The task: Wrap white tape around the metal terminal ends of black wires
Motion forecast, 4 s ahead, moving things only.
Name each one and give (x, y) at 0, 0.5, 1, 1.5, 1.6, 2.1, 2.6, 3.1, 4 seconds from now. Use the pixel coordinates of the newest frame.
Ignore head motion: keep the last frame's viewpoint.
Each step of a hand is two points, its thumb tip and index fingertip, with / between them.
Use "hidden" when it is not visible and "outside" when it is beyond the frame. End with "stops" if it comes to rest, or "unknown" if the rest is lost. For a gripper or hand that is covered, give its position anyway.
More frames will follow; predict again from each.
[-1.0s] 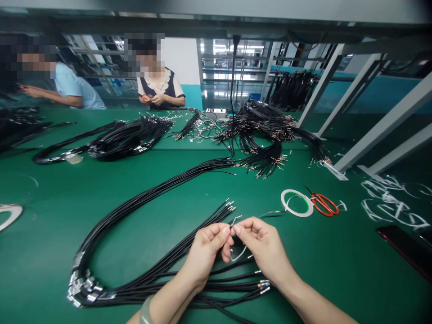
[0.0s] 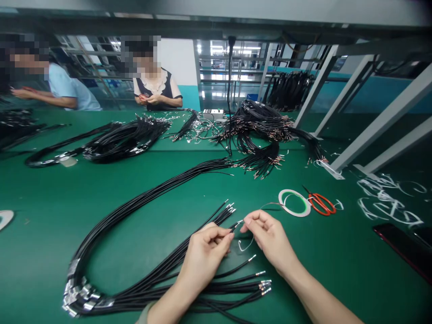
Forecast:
white tape strip: (251, 230) (249, 229) (254, 215) (256, 216) (255, 215) (247, 221) (249, 219) (237, 232) (238, 229)
black wire with metal terminal: (232, 229) (234, 230) (237, 237) (237, 256) (237, 256) (237, 256) (237, 256) hidden hidden
black wire with metal terminal: hidden hidden hidden (234, 227) (234, 227) (233, 231) (233, 232) (227, 233) (226, 231)
left hand: (234, 237)/(236, 238) (237, 237)/(239, 239) (240, 245)/(243, 254) (230, 232)/(236, 232) (230, 231)/(236, 233) (232, 233)/(238, 236) (232, 234)/(235, 234) (238, 235)/(239, 238) (233, 232)/(230, 220)
right hand: (247, 218)/(246, 223) (239, 227)/(245, 219) (251, 217)/(253, 208) (247, 222)/(252, 210) (246, 224)/(252, 209) (238, 228)/(244, 211) (240, 226)/(245, 211) (237, 245)/(230, 225) (239, 228)/(234, 229)

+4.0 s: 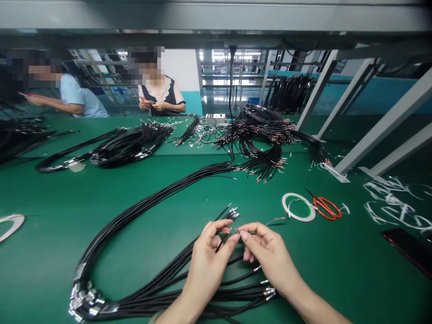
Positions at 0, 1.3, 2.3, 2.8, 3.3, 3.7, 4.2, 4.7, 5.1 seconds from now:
white tape strip: (242, 233) (255, 229) (249, 231) (250, 231) (250, 230) (249, 232) (246, 234) (246, 231) (250, 237)
black wire with metal terminal: (229, 235) (236, 230) (241, 234) (244, 234) (244, 233) (242, 233) (239, 233) stops
left hand: (237, 237)/(234, 224) (236, 239)/(239, 226) (239, 245)/(243, 234) (241, 246)/(249, 235) (240, 245)/(248, 232) (240, 241)/(246, 231) (243, 233)/(241, 232) (240, 232)/(238, 228) (238, 236)/(237, 232)
right hand: (243, 232)/(238, 233) (252, 238)/(252, 239) (247, 237)/(247, 241) (250, 233)/(251, 240) (249, 235)/(251, 242) (247, 233)/(249, 239) (244, 233)/(245, 239) (244, 232)/(242, 227) (242, 234)/(241, 239)

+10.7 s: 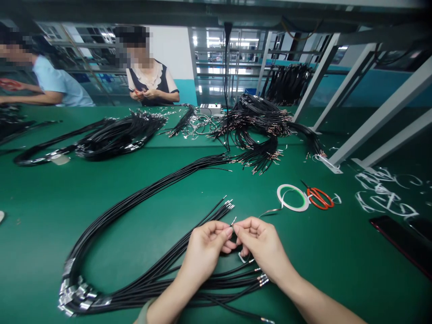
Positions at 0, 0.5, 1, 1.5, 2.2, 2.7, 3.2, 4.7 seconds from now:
white tape strip: (244, 234) (244, 235) (245, 235) (246, 237) (251, 234) (245, 221) (258, 221) (242, 239)
black wire with metal terminal: (232, 226) (230, 227) (232, 229) (231, 228) (228, 229) (229, 232) (248, 279) hidden
left hand: (235, 229)/(233, 231) (233, 228)/(234, 238) (239, 234)/(232, 232) (233, 231)/(232, 237) (231, 229)/(234, 237) (233, 231)/(237, 241) (259, 291)/(270, 283) (225, 234)/(234, 232)
right hand: (234, 226)/(235, 232) (235, 225)/(234, 232) (235, 226)/(236, 231) (235, 226)/(233, 232) (242, 214)/(240, 218) (237, 222)/(237, 209) (256, 205)/(251, 201) (238, 227)/(228, 214)

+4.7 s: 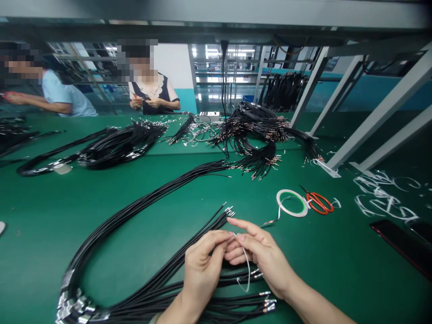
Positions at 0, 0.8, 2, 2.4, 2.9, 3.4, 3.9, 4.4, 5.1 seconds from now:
white tape strip: (243, 247) (245, 232) (248, 223) (246, 223) (252, 231) (252, 235) (254, 237) (253, 238) (252, 245)
black wire with metal terminal: (226, 239) (221, 226) (232, 233) (234, 229) (236, 227) (239, 231) (242, 232) (241, 231) (236, 231)
left hand: (226, 241)/(235, 239) (224, 234)/(226, 225) (230, 238)/(232, 240) (234, 237)/(236, 219) (234, 238)/(240, 227) (234, 243)/(240, 232) (236, 245)/(247, 234) (234, 242)/(245, 229) (239, 230)/(239, 234)
right hand: (238, 234)/(228, 221) (243, 225)/(238, 227) (240, 222)/(245, 215) (251, 218)/(251, 216) (249, 225)/(247, 228) (245, 231)/(247, 239) (246, 233)/(249, 240) (243, 230)/(246, 237) (237, 233)/(238, 241)

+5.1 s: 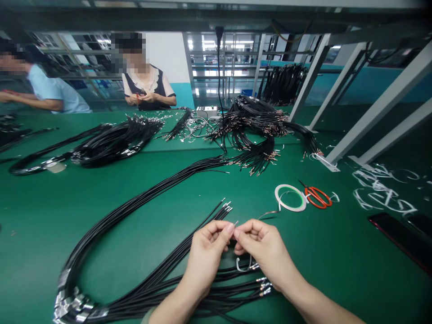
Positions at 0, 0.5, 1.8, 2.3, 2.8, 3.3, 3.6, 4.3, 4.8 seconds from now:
black wire with metal terminal: (233, 228) (229, 228) (230, 229) (228, 230) (230, 227) (229, 227) (229, 229) (227, 235) (227, 233)
left hand: (235, 226)/(236, 230) (230, 225)/(231, 229) (231, 228)/(232, 239) (229, 229)/(231, 244) (235, 230)/(230, 232) (233, 229)/(230, 233) (232, 230)/(230, 239) (230, 235)/(231, 245) (230, 237)/(228, 244)
right hand: (233, 230)/(235, 237) (232, 231)/(233, 237) (236, 229)/(238, 238) (235, 229)/(236, 238) (236, 226)/(234, 228) (233, 228)/(234, 236) stops

